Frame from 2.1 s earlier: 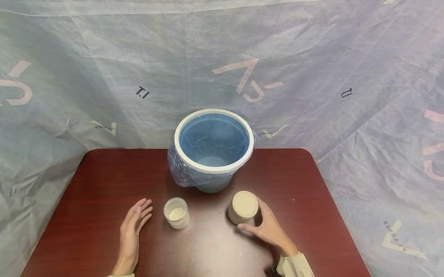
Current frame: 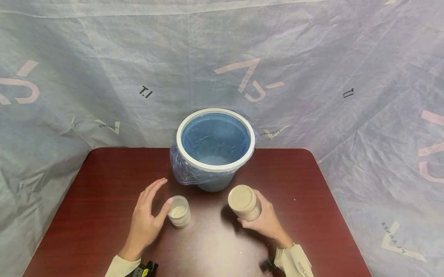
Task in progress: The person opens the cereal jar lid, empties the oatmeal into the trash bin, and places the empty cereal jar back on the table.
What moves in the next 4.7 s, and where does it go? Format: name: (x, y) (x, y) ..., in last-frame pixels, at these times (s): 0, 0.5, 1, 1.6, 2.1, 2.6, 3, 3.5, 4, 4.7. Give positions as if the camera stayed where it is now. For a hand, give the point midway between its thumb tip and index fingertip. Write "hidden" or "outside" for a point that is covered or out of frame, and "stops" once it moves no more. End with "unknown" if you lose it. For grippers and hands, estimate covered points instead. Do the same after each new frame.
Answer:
clear cereal jar with oatmeal: (246, 206) (244, 207) (241, 208) (236, 209) (233, 212) (232, 212) (231, 214) (230, 215) (229, 215) (227, 214)
beige round jar lid: (241, 199) (237, 199) (232, 200) (225, 203) (221, 206) (220, 206) (221, 208) (220, 208) (219, 208) (217, 204)
left hand: (170, 190) (188, 191) (205, 195) (222, 200) (231, 202) (231, 202) (232, 202) (232, 203) (231, 201) (226, 197)
right hand: (242, 206) (242, 207) (238, 207) (232, 211) (229, 213) (227, 214) (224, 215) (225, 214) (223, 215) (221, 213)

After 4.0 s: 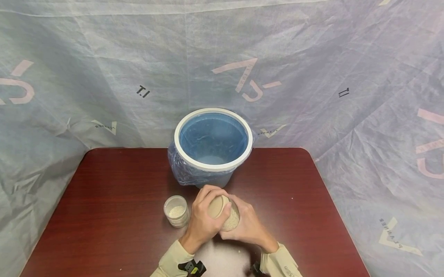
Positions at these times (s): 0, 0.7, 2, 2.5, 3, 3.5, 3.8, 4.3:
left hand: (230, 200) (225, 196) (233, 211) (232, 207) (231, 200) (230, 198) (232, 201) (227, 206)

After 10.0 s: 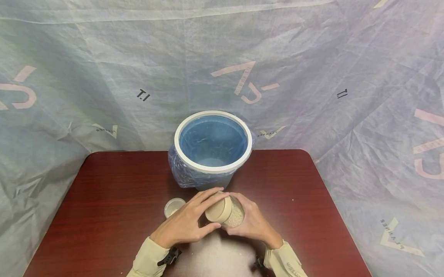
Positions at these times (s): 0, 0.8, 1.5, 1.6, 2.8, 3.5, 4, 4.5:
clear cereal jar with oatmeal: (230, 212) (228, 213) (228, 212) (228, 212) (230, 211) (231, 211) (235, 210) (244, 206)
left hand: (223, 211) (221, 204) (220, 196) (220, 196) (223, 207) (225, 205) (224, 203) (225, 209)
right hand: (226, 212) (224, 215) (224, 214) (225, 214) (226, 213) (227, 212) (231, 211) (243, 208)

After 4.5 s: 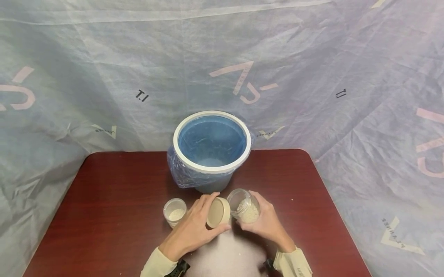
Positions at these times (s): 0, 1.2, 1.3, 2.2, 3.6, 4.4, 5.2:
clear cereal jar with oatmeal: (243, 206) (257, 192) (258, 191) (261, 186) (263, 173) (263, 151) (248, 135)
left hand: (225, 210) (225, 216) (225, 217) (226, 218) (172, 149) (179, 149) (179, 149)
right hand: (242, 208) (254, 194) (255, 193) (257, 187) (261, 176) (262, 152) (248, 137)

